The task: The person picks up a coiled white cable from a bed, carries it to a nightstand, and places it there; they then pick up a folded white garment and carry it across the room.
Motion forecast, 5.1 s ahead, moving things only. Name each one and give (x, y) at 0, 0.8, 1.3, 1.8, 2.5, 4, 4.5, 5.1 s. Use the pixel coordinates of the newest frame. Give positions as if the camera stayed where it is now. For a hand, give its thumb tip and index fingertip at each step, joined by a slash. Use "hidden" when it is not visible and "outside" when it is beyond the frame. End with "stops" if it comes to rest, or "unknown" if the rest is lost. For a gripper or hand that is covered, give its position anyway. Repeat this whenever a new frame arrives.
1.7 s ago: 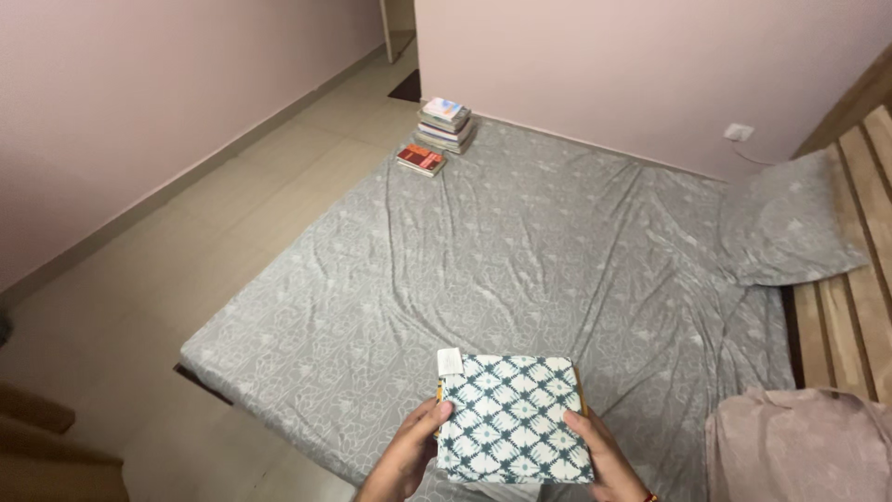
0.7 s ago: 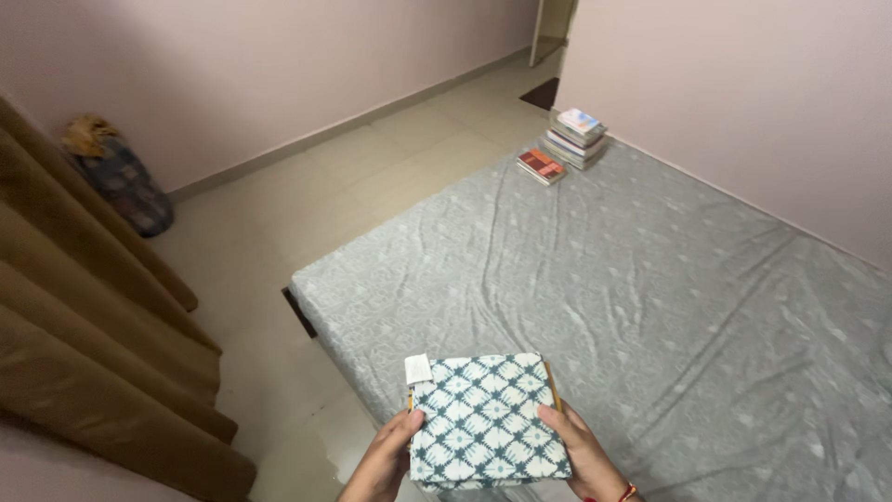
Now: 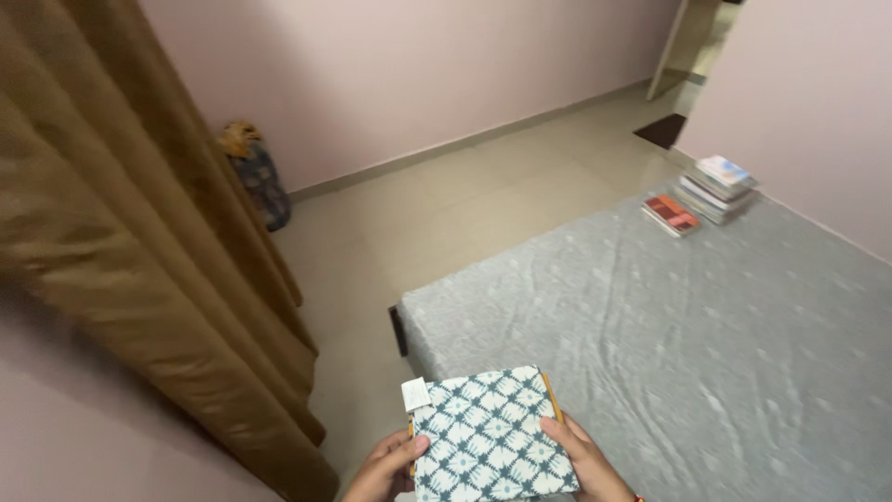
folded stack of cloths with teal and white patterned top: (489, 435) (354, 381) (325, 329) (337, 273) (334, 229) (314, 188) (344, 149) (384, 138)
left hand: (422, 436)/(437, 435) (279, 397)/(309, 397) (255, 344)/(283, 341) (277, 277)/(300, 280) (281, 232)/(301, 239) (268, 196)/(286, 202) (305, 150)/(321, 157) (349, 130)/(364, 141)
right hand: (544, 416)/(531, 410) (396, 350)/(392, 350) (366, 300)/(362, 309) (376, 250)/(370, 260) (368, 204)/(363, 216) (339, 165)/(333, 176) (375, 136)/(367, 143) (414, 132)/(412, 141)

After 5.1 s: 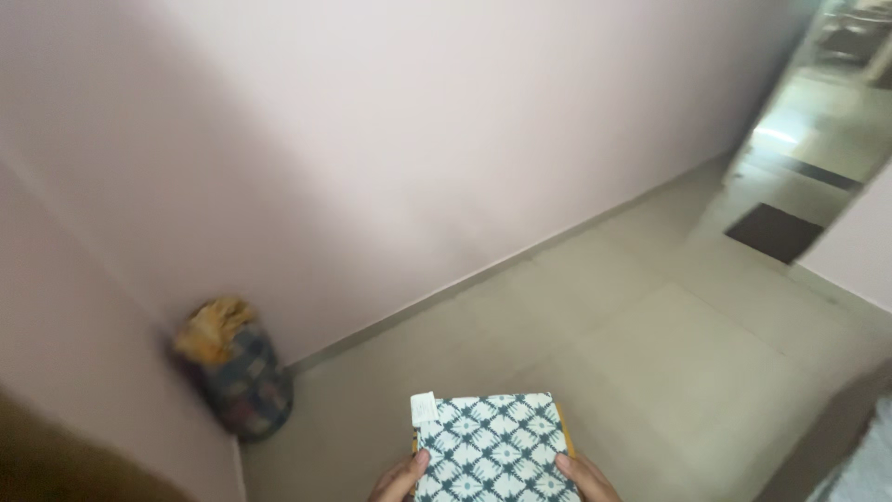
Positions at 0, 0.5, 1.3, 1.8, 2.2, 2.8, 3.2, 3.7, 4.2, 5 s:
folded stack of cloths with teal and white patterned top: (492, 452) (487, 444) (580, 406) (687, 413) (723, 427) (731, 376) (715, 348) (719, 336) (771, 321) (873, 322)
left hand: (423, 451)/(447, 448) (423, 414)/(442, 420) (520, 357)/(539, 376) (614, 360)/(629, 378) (650, 368)/(660, 390) (669, 321)/(669, 344) (657, 299)/(659, 323) (658, 294)/(660, 314) (711, 275)/(709, 297) (811, 267)/(809, 296)
right hand: (562, 452)/(539, 435) (546, 455)/(538, 452) (650, 439)/(631, 429) (775, 462)/(745, 447) (814, 482)/(779, 467) (804, 423)/(783, 410) (786, 375)/(765, 375) (788, 363)/(766, 365) (846, 350)/(818, 352) outside

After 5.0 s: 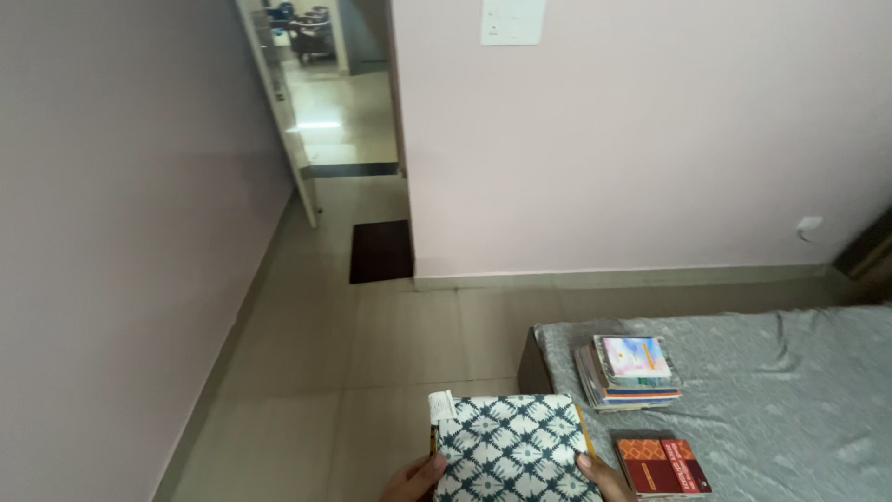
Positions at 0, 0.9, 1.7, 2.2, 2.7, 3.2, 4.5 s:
folded stack of cloths with teal and white patterned top: (513, 453) (577, 342) (820, 475) outside outside outside outside
left hand: (439, 450)/(455, 456) (534, 321)/(547, 337) (719, 423)/(737, 391) outside outside outside outside
right hand: (582, 448)/(561, 442) (652, 400)/(641, 395) outside outside outside outside outside

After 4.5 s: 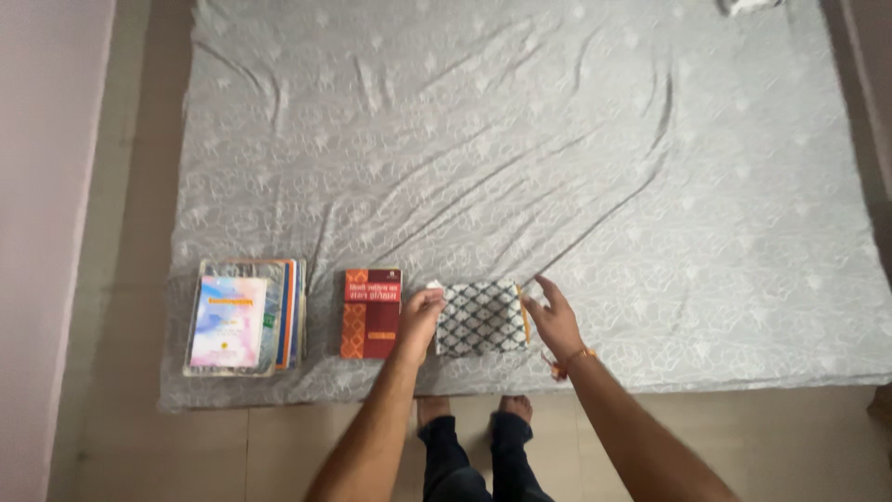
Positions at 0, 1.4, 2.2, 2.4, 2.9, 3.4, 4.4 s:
left hand: (440, 302)/(442, 291) (365, 199)/(398, 155) (520, 190)/(556, 153) (578, 207)/(616, 169) outside unknown
right hand: (526, 300)/(538, 280) outside outside outside outside outside outside

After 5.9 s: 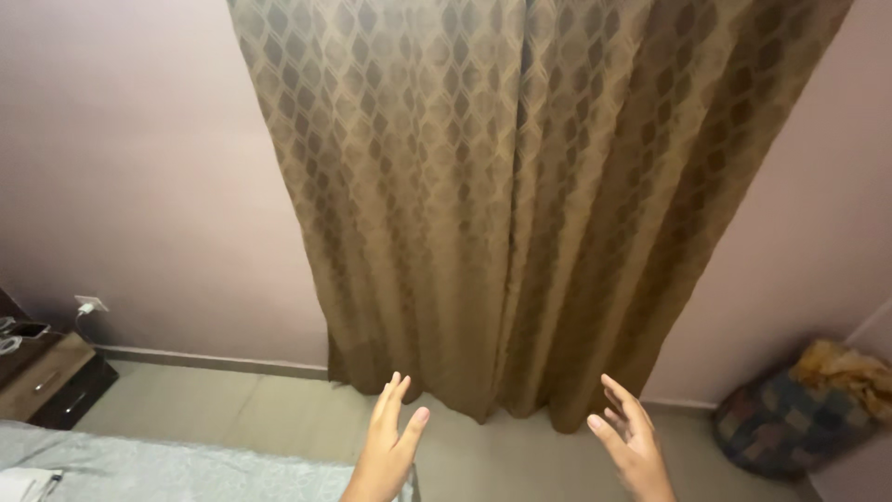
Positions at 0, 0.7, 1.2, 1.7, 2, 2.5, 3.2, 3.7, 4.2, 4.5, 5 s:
left hand: (422, 415)/(407, 383) (447, 396)/(430, 365) (428, 376)/(415, 349) (380, 354)/(369, 329) (320, 356)/(312, 329) (254, 339)/(234, 316) (214, 329)/(176, 320) (181, 371)/(137, 366) (115, 351)/(66, 352) (48, 358)/outside outside
right hand: (595, 420)/(606, 380) (627, 380)/(627, 352) (623, 373)/(623, 342) (560, 346)/(559, 319) (509, 319)/(495, 301) (403, 281)/(394, 278) (311, 261)/(292, 261) (263, 282)/(243, 281) (226, 281)/(207, 278) (180, 274)/(165, 271) (117, 273)/(106, 270)

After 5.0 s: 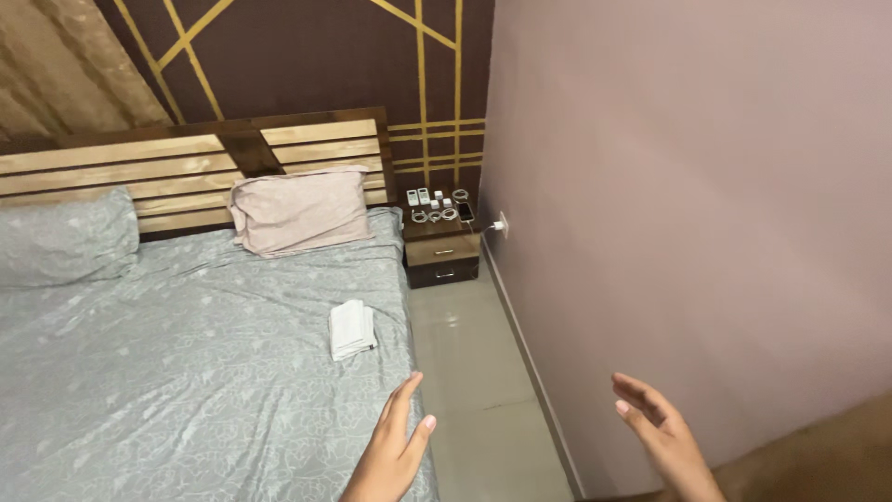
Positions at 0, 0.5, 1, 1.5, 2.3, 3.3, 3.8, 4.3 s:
left hand: (429, 420)/(416, 377) (415, 347)/(400, 321) (432, 289)/(417, 273) (428, 253)/(418, 239) (408, 218)/(404, 211) (422, 161)/(411, 146) (411, 143)/(401, 133) (409, 130)/(401, 116)
right hand: (622, 407)/(617, 381) (574, 301)/(570, 284) (557, 261)/(554, 250) (549, 238)/(545, 231) (532, 188)/(529, 189) (511, 132)/(507, 131) (502, 136)/(501, 131) (494, 146)/(496, 136)

